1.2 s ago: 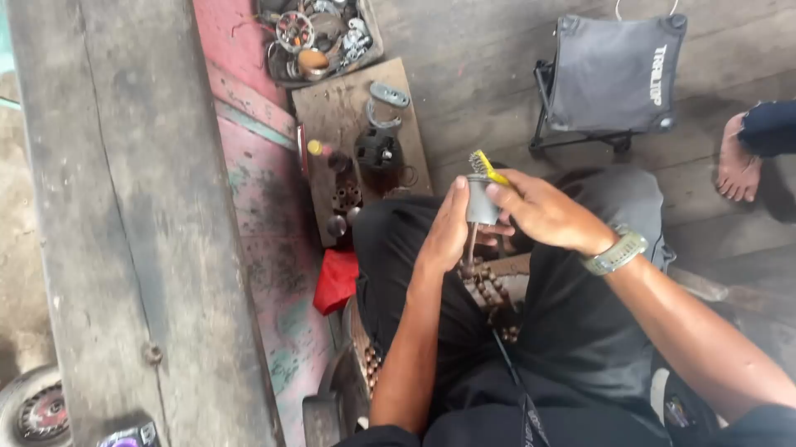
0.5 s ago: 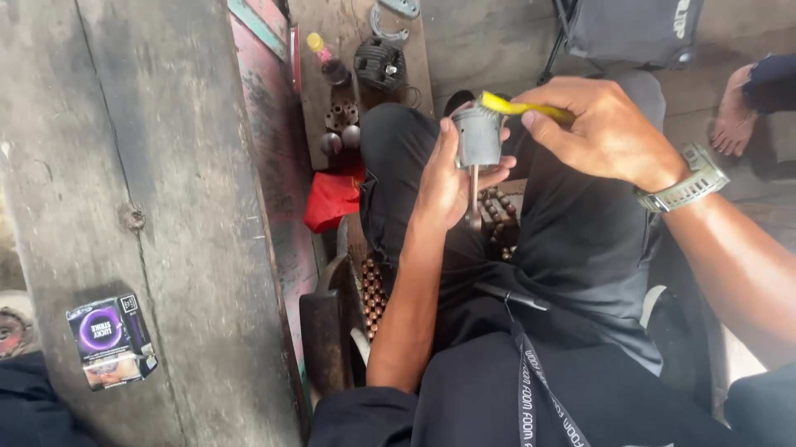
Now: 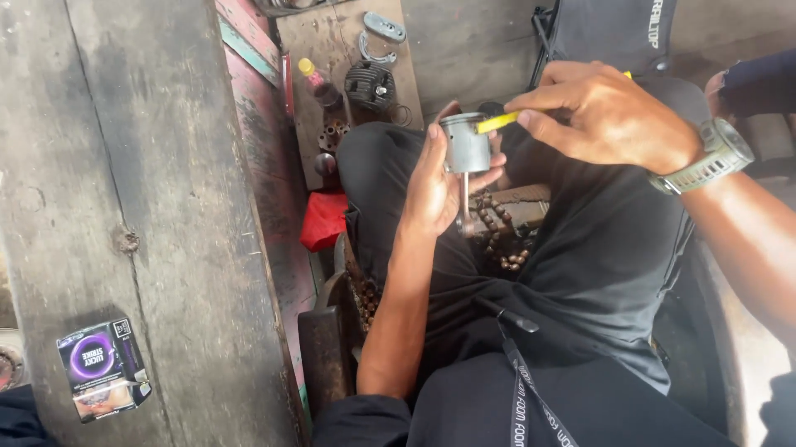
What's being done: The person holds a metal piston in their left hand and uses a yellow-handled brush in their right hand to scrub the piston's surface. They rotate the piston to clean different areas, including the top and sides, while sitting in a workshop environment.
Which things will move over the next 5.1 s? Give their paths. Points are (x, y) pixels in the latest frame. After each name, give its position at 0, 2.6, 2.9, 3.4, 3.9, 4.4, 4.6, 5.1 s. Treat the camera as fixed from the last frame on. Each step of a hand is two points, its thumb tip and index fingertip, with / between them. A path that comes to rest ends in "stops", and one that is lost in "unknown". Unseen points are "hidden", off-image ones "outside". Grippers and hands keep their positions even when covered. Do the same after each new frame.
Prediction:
metal piston with connecting rod: (466, 145) (561, 131) (535, 103) (480, 99) (480, 100) (541, 122) (542, 105) (526, 81)
yellow-handled wire brush: (512, 118) hidden (611, 63) (535, 56) (533, 41) (579, 56) (582, 47) (587, 19)
left hand: (434, 129)/(460, 108) (500, 105)/(585, 79) (489, 74)/(546, 56) (445, 82)/(483, 71) (449, 76)/(496, 82) (506, 94)/(556, 95) (510, 75)/(558, 83) (485, 58)/(535, 54)

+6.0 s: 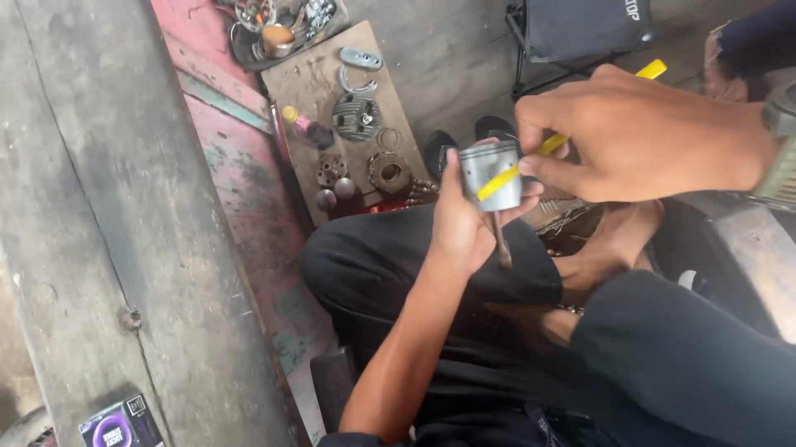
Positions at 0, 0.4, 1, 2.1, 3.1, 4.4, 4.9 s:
metal piston with connecting rod: (491, 178) (454, 191) (439, 221) (456, 191) (454, 199) stops
yellow-handled wire brush: (551, 144) (506, 131) (457, 158) (474, 158) (483, 148) (496, 143) (491, 151)
left hand: (452, 151)/(506, 144) (410, 175)/(455, 158) (401, 204)/(441, 189) (415, 169)/(460, 162) stops
right hand: (529, 161)/(550, 163) (484, 156)/(502, 147) (446, 179)/(459, 169) (470, 171)/(484, 162) (480, 164)/(493, 156) (489, 159)/(505, 153) (485, 163)/(502, 161)

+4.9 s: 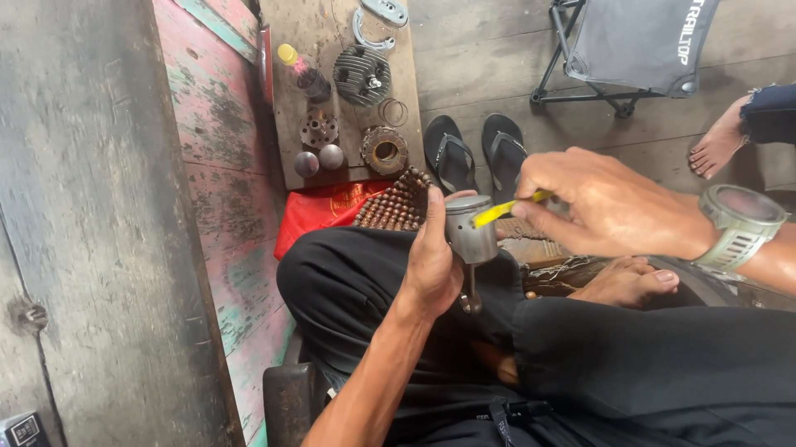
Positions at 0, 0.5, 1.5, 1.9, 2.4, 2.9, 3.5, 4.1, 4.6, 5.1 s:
metal piston with connecting rod: (471, 230) (471, 231) (468, 227) (469, 224) (467, 216) (473, 210) (469, 208) (469, 207) (469, 208) (480, 213)
yellow-handled wire brush: (529, 200) (527, 196) (517, 208) (512, 221) (527, 187) (535, 182) (513, 199) (515, 213) (517, 202) (577, 198)
left hand: (432, 189)/(480, 195) (430, 190)/(482, 193) (418, 191)/(480, 187) (430, 197)/(470, 192) (437, 200)/(466, 184) (447, 196)/(468, 176) (441, 195)/(465, 164) (438, 194)/(465, 165) (439, 192)/(467, 166) (439, 210)/(483, 177)
right hand: (518, 212)/(537, 215) (520, 206)/(542, 209) (511, 219)/(530, 223) (506, 229)/(522, 232) (522, 201)/(535, 202) (526, 196)/(537, 198) (523, 203)/(534, 207) (521, 214)/(538, 216) (522, 207)/(536, 204) (564, 225)/(590, 220)

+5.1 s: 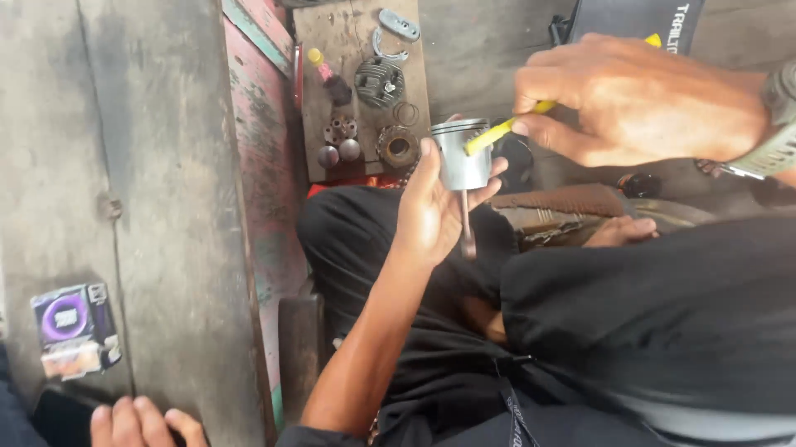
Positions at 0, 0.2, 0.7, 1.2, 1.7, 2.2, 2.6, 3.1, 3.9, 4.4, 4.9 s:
metal piston with connecting rod: (463, 155) (469, 211) (479, 315) (455, 323) (461, 330) (457, 336) (458, 342) stops
yellow-handled wire brush: (529, 114) (544, 180) (537, 345) (516, 327) (519, 358) (530, 344) (521, 366) (522, 355) (518, 367) (524, 360) (525, 355)
left hand: (426, 148)/(466, 128) (430, 196)/(477, 177) (445, 305)/(483, 264) (424, 318)/(457, 282) (431, 322)/(461, 287) (430, 326)/(459, 291) (430, 332)/(460, 296) stops
right hand: (520, 139)/(541, 134) (535, 196)/(562, 188) (550, 353)/(565, 352) (522, 340)/(522, 329) (520, 365)/(519, 352) (527, 357)/(524, 349) (521, 377)/(519, 359) (522, 364)/(520, 349) (520, 373)/(518, 357) (524, 371)/(519, 357) (524, 366)/(519, 350)

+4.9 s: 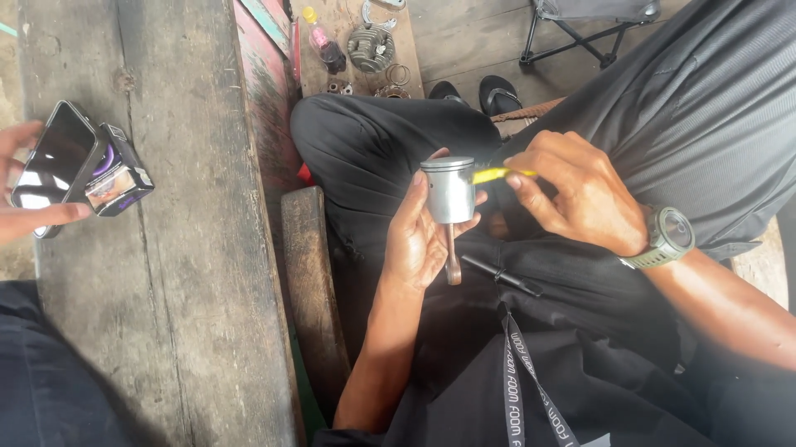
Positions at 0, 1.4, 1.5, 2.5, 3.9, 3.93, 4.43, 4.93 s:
metal piston with connecting rod: (450, 191) (451, 200) (447, 199) (449, 203) (448, 205) (449, 204) (447, 142) outside
yellow-handled wire brush: (512, 173) (505, 211) (511, 191) (514, 191) (511, 188) (510, 194) (513, 84) outside
left hand: (419, 173)/(449, 152) (422, 185)/(448, 158) (420, 184)/(446, 159) (429, 186)/(456, 166) (421, 184)/(452, 164) (422, 184)/(453, 164) (416, 121)/(463, 109) outside
right hand: (512, 180)/(507, 173) (511, 213)/(504, 201) (516, 199)/(508, 188) (514, 201)/(507, 188) (515, 199)/(514, 196) (513, 204)/(512, 200) (530, 86)/(551, 78) outside

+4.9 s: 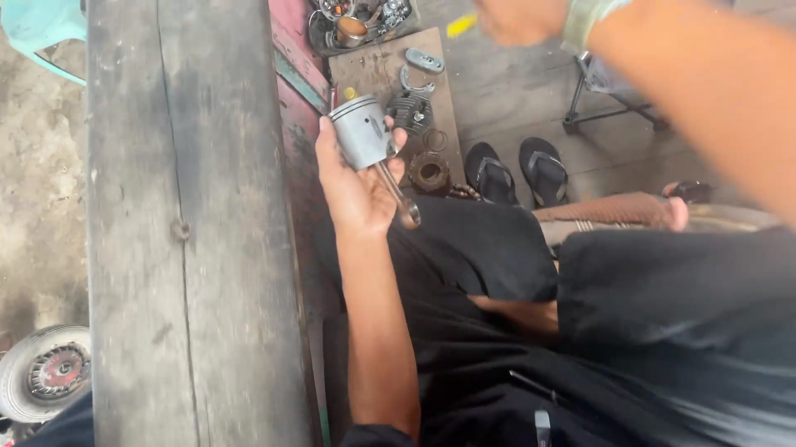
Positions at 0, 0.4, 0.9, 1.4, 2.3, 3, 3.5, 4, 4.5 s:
metal piston with connecting rod: (363, 134) (326, 138) (318, 171) (317, 170) (325, 169) (332, 161) (333, 162) (340, 164) (323, 186)
yellow-handled wire brush: (466, 22) (438, 123) (399, 171) (418, 174) (391, 170) (411, 132) (291, 95) (239, 121) (418, 156)
round metal clutch plate with holes: hidden (373, 156) (373, 156) (373, 156) (382, 169) (386, 142) (271, 115) (245, 139) (239, 183)
left hand: (321, 119)/(372, 104) (291, 133)/(324, 121) (292, 168)/(318, 160) (290, 170)/(317, 160) (302, 169)/(324, 158) (305, 157)/(330, 147) (307, 163)/(325, 141) (323, 170)/(330, 145) (302, 199)/(312, 177)
right hand: (480, 20)/(490, 21) (438, 130)/(444, 123) (385, 191)/(376, 167) (408, 196)/(402, 170) (379, 168)/(376, 167) (396, 148)/(389, 127) (262, 133)/(266, 87) (238, 140)/(201, 103) (403, 171)/(399, 155)

